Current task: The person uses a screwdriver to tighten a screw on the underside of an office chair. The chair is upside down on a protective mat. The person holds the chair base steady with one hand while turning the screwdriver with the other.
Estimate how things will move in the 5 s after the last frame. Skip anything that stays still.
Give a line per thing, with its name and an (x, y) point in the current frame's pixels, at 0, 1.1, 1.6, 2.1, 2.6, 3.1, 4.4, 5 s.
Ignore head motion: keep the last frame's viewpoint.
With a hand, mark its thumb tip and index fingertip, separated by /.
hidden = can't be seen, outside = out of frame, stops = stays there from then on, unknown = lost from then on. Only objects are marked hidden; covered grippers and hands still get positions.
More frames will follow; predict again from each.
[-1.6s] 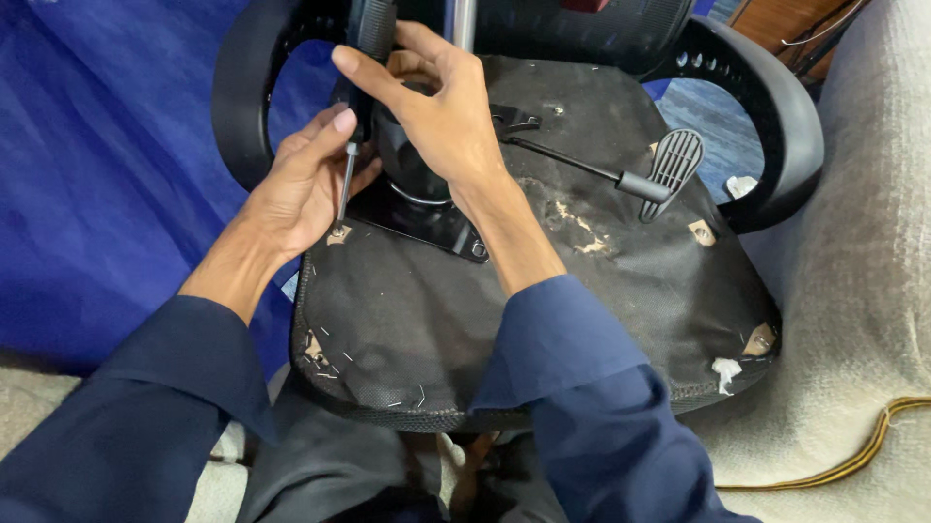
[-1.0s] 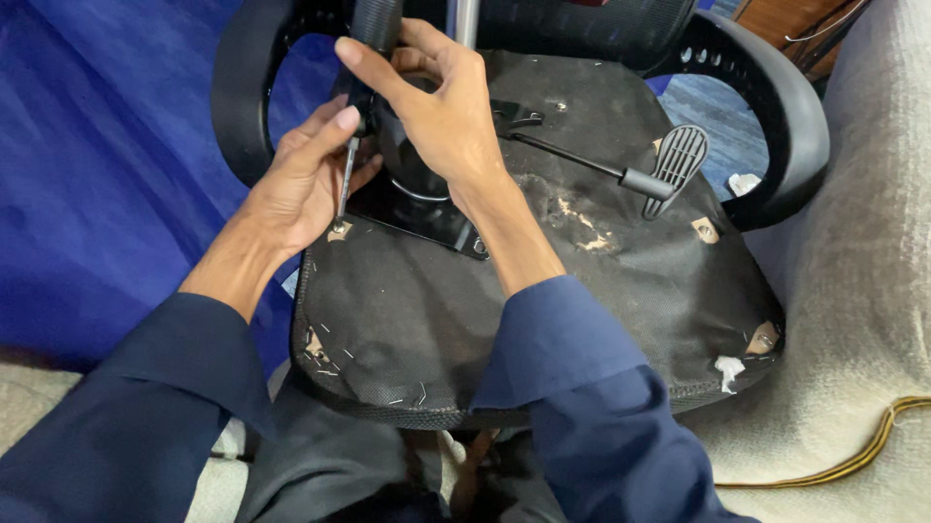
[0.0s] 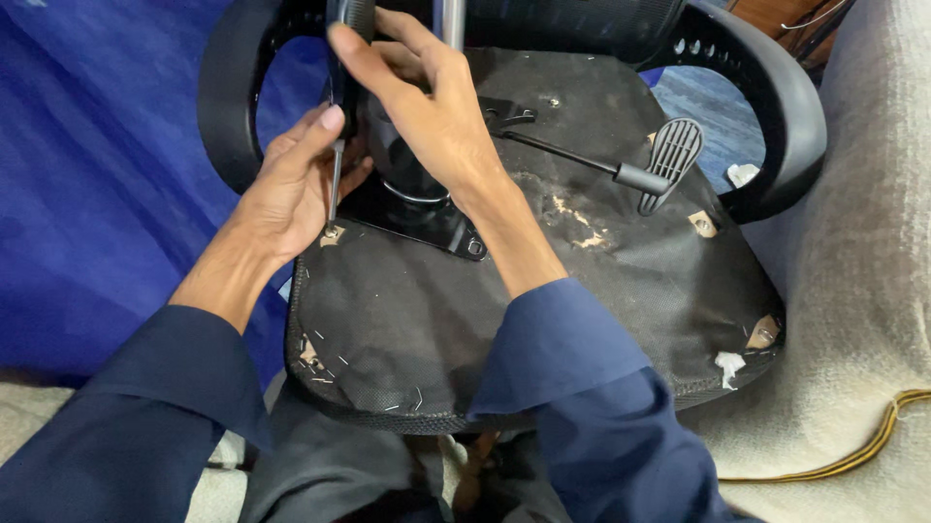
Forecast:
left hand: (339, 110)/(353, 101) (336, 115)/(352, 108) (335, 108)/(364, 108) (331, 102)/(362, 112) (332, 104)/(357, 111) (327, 105)/(358, 115) (335, 112)/(346, 104) (311, 100)/(360, 112)
right hand: (345, 47)/(352, 14) (355, 47)/(355, 17) (359, 47)/(373, 11) (357, 40)/(372, 11) (355, 40)/outside (352, 42)/outside (343, 60)/(357, 50) (346, 43)/(376, 4)

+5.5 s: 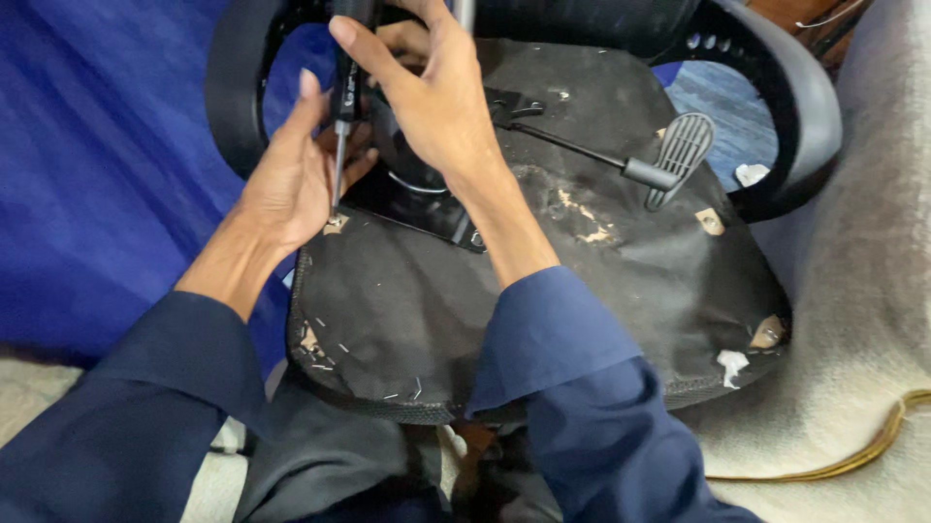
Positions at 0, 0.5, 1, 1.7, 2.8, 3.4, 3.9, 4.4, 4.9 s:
left hand: (307, 81)/(358, 93) (339, 99)/(354, 93) (341, 103)/(354, 90) (322, 86)/(360, 102) (332, 91)/(357, 97) (338, 107)/(354, 100) (331, 92)/(359, 98) (319, 82)/(356, 105) (302, 79)/(347, 117)
right hand: (341, 34)/outside (337, 39)/(359, 3) (337, 46)/(361, 21) (341, 39)/(378, 0) (330, 53)/outside (327, 52)/outside (340, 58)/(368, 12) (346, 42)/outside (346, 47)/(362, 10)

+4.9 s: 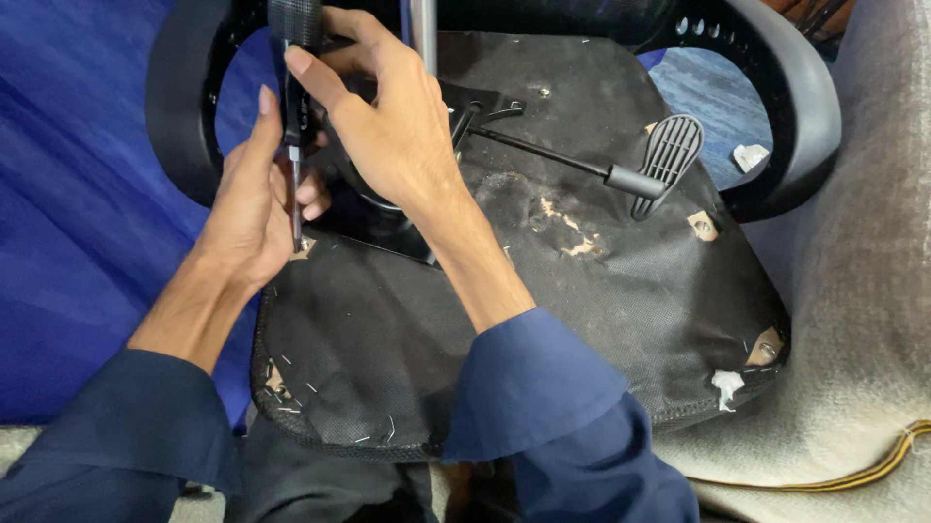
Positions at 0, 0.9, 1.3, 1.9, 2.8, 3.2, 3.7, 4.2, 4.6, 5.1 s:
black-handled screwdriver: (295, 110) (297, 109) (301, 108) (286, 97) (287, 100) (284, 109) (288, 109) (287, 105) (282, 106) (275, 107)
left hand: (255, 99)/(312, 134) (256, 104)/(312, 137) (269, 104)/(311, 132) (235, 94)/(303, 103) (245, 99)/(312, 119) (254, 104)/(308, 118) (237, 92)/(312, 110) (290, 122)/(309, 110) (268, 109)/(304, 104) (246, 95)/(300, 122)
right hand: (298, 63)/(318, 17) (306, 50)/(320, 28) (284, 67)/outside (267, 52)/outside (266, 60)/outside (255, 68)/outside (258, 64)/(328, 24) (249, 55)/outside (245, 75)/(280, 3) (245, 34)/outside

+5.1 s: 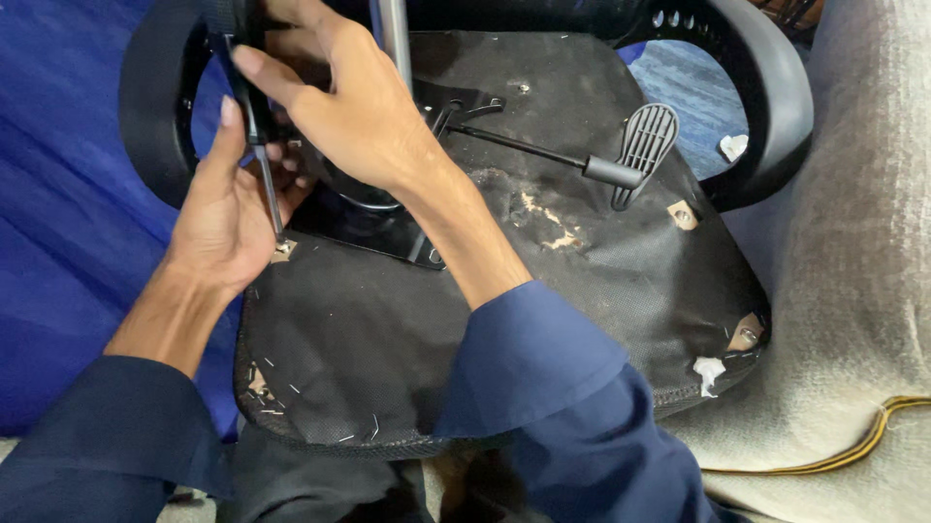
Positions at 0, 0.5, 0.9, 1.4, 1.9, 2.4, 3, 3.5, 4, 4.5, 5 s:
black-handled screwdriver: (253, 110) (257, 108) (258, 112) (261, 107) (260, 111) (267, 108) (263, 103) (273, 108) (271, 106) (271, 103) (279, 106)
left hand: (224, 100)/(282, 126) (227, 94)/(291, 120) (195, 94)/(298, 117) (189, 94)/(288, 118) (199, 91)/(289, 119) (215, 102)/(293, 106) (221, 107)/(292, 116) (229, 103)/(298, 114) (229, 97)/(305, 114) (231, 102)/(302, 124) (232, 101)/(301, 111)
right hand: (214, 37)/outside (234, 45)/outside (208, 62)/outside (233, 58)/outside (226, 61)/outside (219, 56)/outside (257, 67)/(290, 11) (238, 65)/outside (253, 69)/(289, 3) (238, 57)/(255, 15) (235, 64)/outside

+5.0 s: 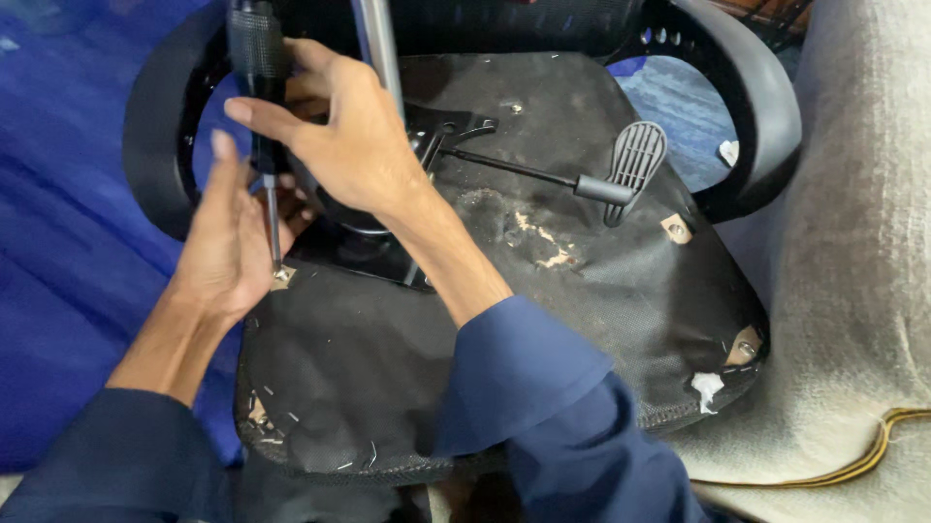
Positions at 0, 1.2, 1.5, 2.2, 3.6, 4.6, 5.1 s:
black-handled screwdriver: (266, 139) (255, 142) (257, 147) (253, 148) (248, 149) (254, 147) (256, 151)
left hand: (220, 137)/(289, 142) (218, 131)/(288, 164) (229, 143)/(300, 160) (192, 143)/(283, 182) (218, 152)/(274, 158) (218, 139)/(273, 169) (214, 138)/(281, 167)
right hand: (221, 105)/(252, 31) (219, 101)/(264, 46) (222, 133)/(246, 61) (234, 121)/(258, 61) (233, 139)/(255, 64) (237, 107)/(264, 65) (250, 115)/(272, 62)

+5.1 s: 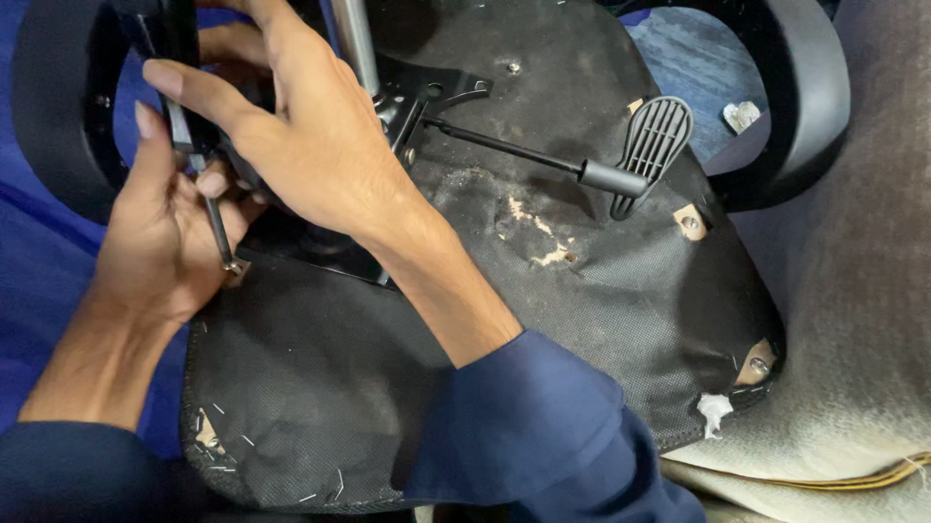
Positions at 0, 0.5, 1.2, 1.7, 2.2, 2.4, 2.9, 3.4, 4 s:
left hand: (127, 103)/(225, 140) (123, 120)/(230, 154) (138, 99)/(216, 167) (107, 110)/(221, 170) (120, 119)/(220, 160) (135, 112)/(213, 170) (127, 107)/(214, 164) (131, 105)/(220, 162) (141, 120)/(219, 167)
right hand: (160, 78)/outside (157, 91)/(188, 6) (153, 78)/outside (184, 85)/outside (142, 89)/(199, 4) (145, 81)/outside (143, 78)/outside (146, 82)/outside (161, 80)/outside

